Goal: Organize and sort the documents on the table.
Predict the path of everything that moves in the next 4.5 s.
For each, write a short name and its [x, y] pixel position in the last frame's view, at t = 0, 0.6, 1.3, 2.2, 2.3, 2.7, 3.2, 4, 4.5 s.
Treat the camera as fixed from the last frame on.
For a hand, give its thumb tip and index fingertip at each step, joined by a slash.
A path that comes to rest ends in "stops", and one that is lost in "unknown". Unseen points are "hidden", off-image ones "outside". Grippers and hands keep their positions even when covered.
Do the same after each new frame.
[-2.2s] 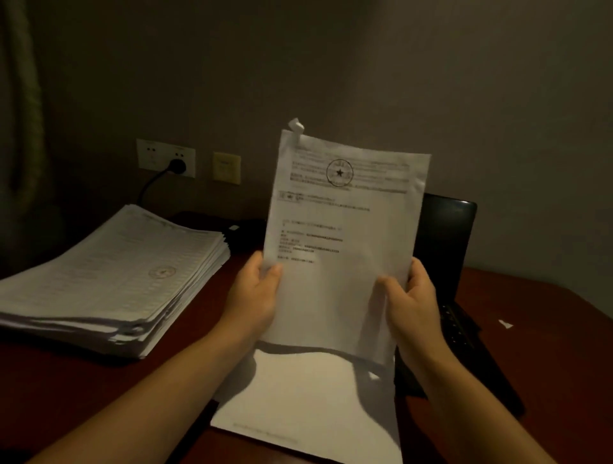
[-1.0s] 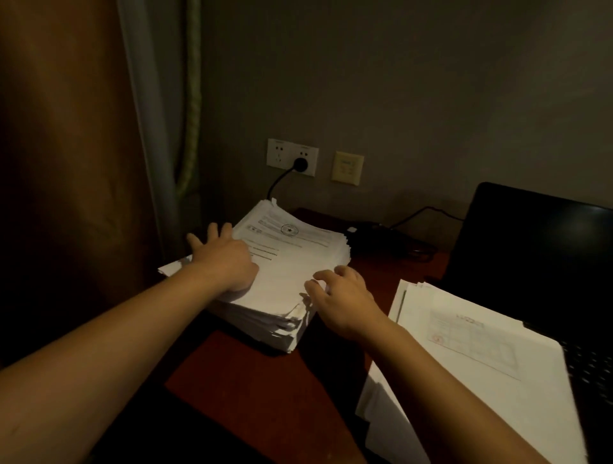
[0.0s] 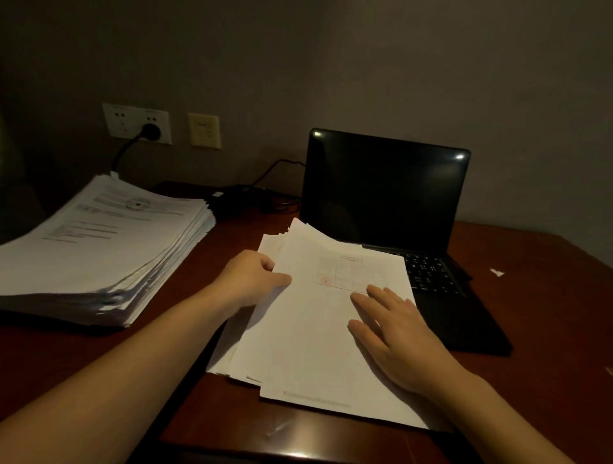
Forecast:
papers with red stamps: [330, 320] [346, 322] [330, 324] [338, 327] [334, 327] [336, 328] [322, 320] stops
left hand: [290, 276]/[272, 284] [355, 404]/[366, 334] [321, 359]/[343, 329] [315, 348]/[324, 286] [333, 383]/[334, 290] [320, 375]/[331, 290] [314, 351]/[332, 323] [315, 349]/[325, 341] [317, 347]/[305, 342]
right hand: [350, 315]/[349, 288] [386, 357]/[391, 308] [375, 357]/[396, 293] [365, 347]/[394, 284] [358, 334]/[392, 279] [369, 333]/[411, 270] [351, 356]/[393, 286] [362, 334]/[397, 286] [367, 355]/[399, 289]

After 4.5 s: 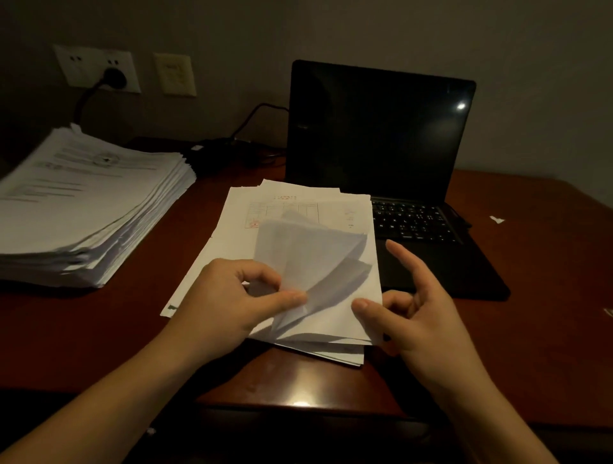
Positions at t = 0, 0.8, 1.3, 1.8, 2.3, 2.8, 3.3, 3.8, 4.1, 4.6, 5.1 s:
papers with red stamps: [287, 260] [288, 258] [289, 257] [292, 259] [308, 262] [336, 261] [355, 169] [291, 254] [301, 260] [305, 256] [337, 269]
left hand: [301, 297]/[289, 294] [308, 305]/[316, 274] [312, 330]/[324, 272] [275, 282]/[309, 266] [299, 295]/[305, 239] [293, 292]/[312, 279] [319, 318]/[315, 264] [233, 298]/[179, 196] [226, 253]/[218, 205] [265, 253]/[265, 196] [243, 216]/[238, 197]
right hand: [356, 303]/[391, 234] [345, 290]/[385, 234] [372, 286]/[394, 229] [342, 305]/[383, 241] [374, 277]/[380, 221] [444, 267]/[466, 216] [428, 46]/outside [367, 275]/[403, 220] [357, 279]/[398, 228] [357, 267]/[388, 228] [389, 272]/[423, 211]

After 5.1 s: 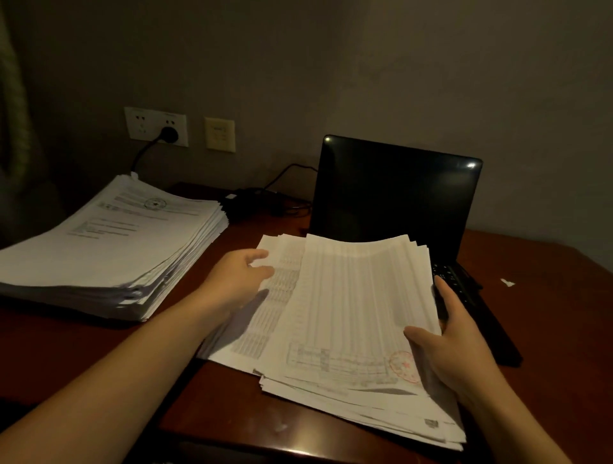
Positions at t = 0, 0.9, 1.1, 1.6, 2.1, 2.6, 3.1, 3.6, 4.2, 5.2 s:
papers with red stamps: [354, 320] [370, 295] [377, 247] [367, 191] [341, 198] [219, 204] [114, 226] [139, 232] stops
sheets with dense printed tables: [254, 316] [266, 314] [317, 326] [317, 326] [317, 326] [317, 326] [317, 326] [317, 326] [317, 326] [309, 310]
left hand: [274, 266]/[269, 247] [294, 267]/[287, 260] [294, 230]/[258, 203] [302, 184]/[305, 171] [282, 208]/[291, 206] [154, 178]/[162, 153] [41, 211]/[64, 193] [119, 218]/[119, 195] [366, 388]/[363, 321] [348, 391]/[350, 342]
right hand: [404, 328]/[436, 273] [420, 300]/[456, 245] [423, 273]/[451, 227] [406, 207]/[424, 186] [382, 218]/[389, 200] [274, 203]/[268, 189] [158, 225]/[172, 204] [168, 242]/[181, 230] [397, 336]/[401, 321] [368, 359]/[394, 308]

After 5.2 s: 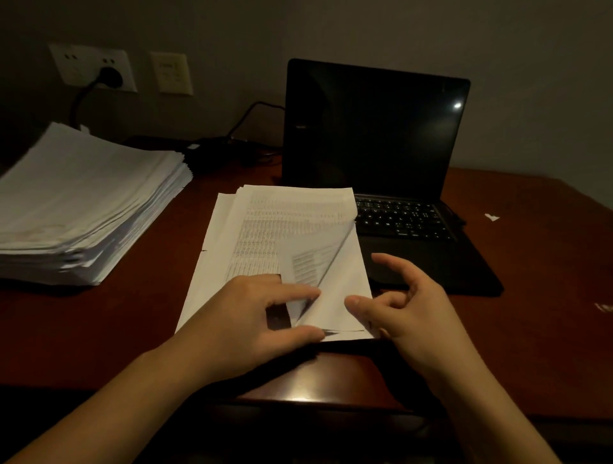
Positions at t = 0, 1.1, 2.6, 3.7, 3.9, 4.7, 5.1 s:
sheets with dense printed tables: [283, 258] [282, 259] [282, 260] [275, 257] [275, 255] [326, 238] [328, 162]
left hand: [321, 335]/[325, 286] [307, 313]/[323, 289] [283, 281]/[282, 251] [275, 286]/[311, 267] [315, 331]/[310, 264] [278, 239]/[264, 194] [232, 149]/[227, 126]
right hand: [344, 302]/[372, 248] [339, 313]/[368, 242] [354, 310]/[375, 246] [348, 301]/[378, 241] [340, 295]/[368, 232] [366, 232]/[389, 174] [388, 162]/[401, 131]

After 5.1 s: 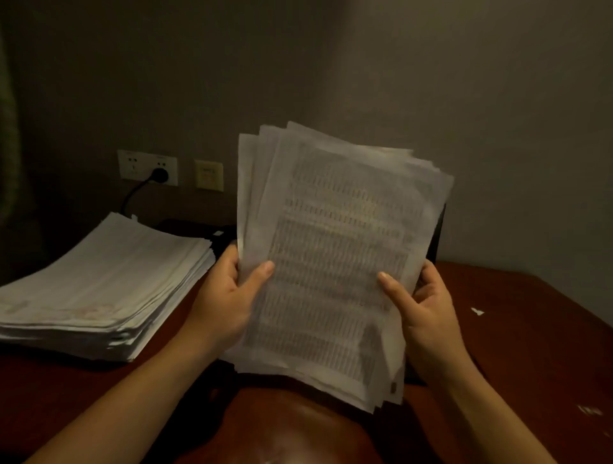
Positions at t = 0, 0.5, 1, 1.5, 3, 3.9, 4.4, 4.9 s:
sheets with dense printed tables: [335, 266] [320, 269] [243, 269] [125, 260] [140, 251] [156, 217] [160, 223] [174, 210]
thick stack of papers: [107, 297] [107, 297] [107, 297] [107, 297] [145, 258] [167, 217] [172, 222] [185, 212]
left hand: [266, 260]/[265, 243] [262, 280]/[261, 266] [195, 243]/[200, 237] [66, 227]/[94, 225] [84, 224]/[84, 220] [77, 176]/[90, 181] [90, 200]/[85, 195] [103, 166]/[20, 81]
right hand: [382, 277]/[391, 253] [351, 294]/[374, 253] [293, 276]/[284, 262] [170, 261]/[175, 256] [174, 230]/[184, 226] [190, 197]/[214, 178] [197, 219]/[216, 194] [180, 183]/[180, 161]

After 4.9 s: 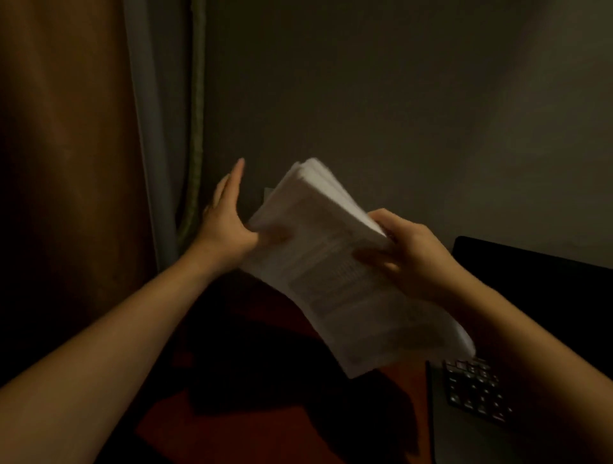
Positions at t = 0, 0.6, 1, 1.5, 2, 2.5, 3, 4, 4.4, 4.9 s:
sheets with dense printed tables: [345, 277] [323, 306] [323, 301] [326, 307] [326, 304] [323, 287] [342, 281] [340, 284] [340, 282] [275, 337]
thick stack of papers: [345, 273] [330, 307] [324, 300] [327, 306] [326, 303] [329, 288] [364, 276] [351, 274] [347, 274] [276, 346]
left hand: [293, 232]/[241, 159] [274, 277]/[269, 257] [271, 272]/[267, 260] [278, 300]/[260, 284] [276, 293]/[265, 280] [282, 261]/[269, 242] [330, 232]/[323, 206] [297, 260]/[291, 255] [277, 254]/[285, 255] [248, 285]/[235, 303]
right hand: [355, 252]/[357, 230] [408, 268]/[409, 243] [379, 291]/[392, 271] [379, 303]/[391, 277] [377, 302]/[383, 294] [395, 290]/[419, 270] [359, 250]/[362, 225] [376, 276]/[388, 262] [385, 278]/[387, 275] [322, 318]/[319, 341]

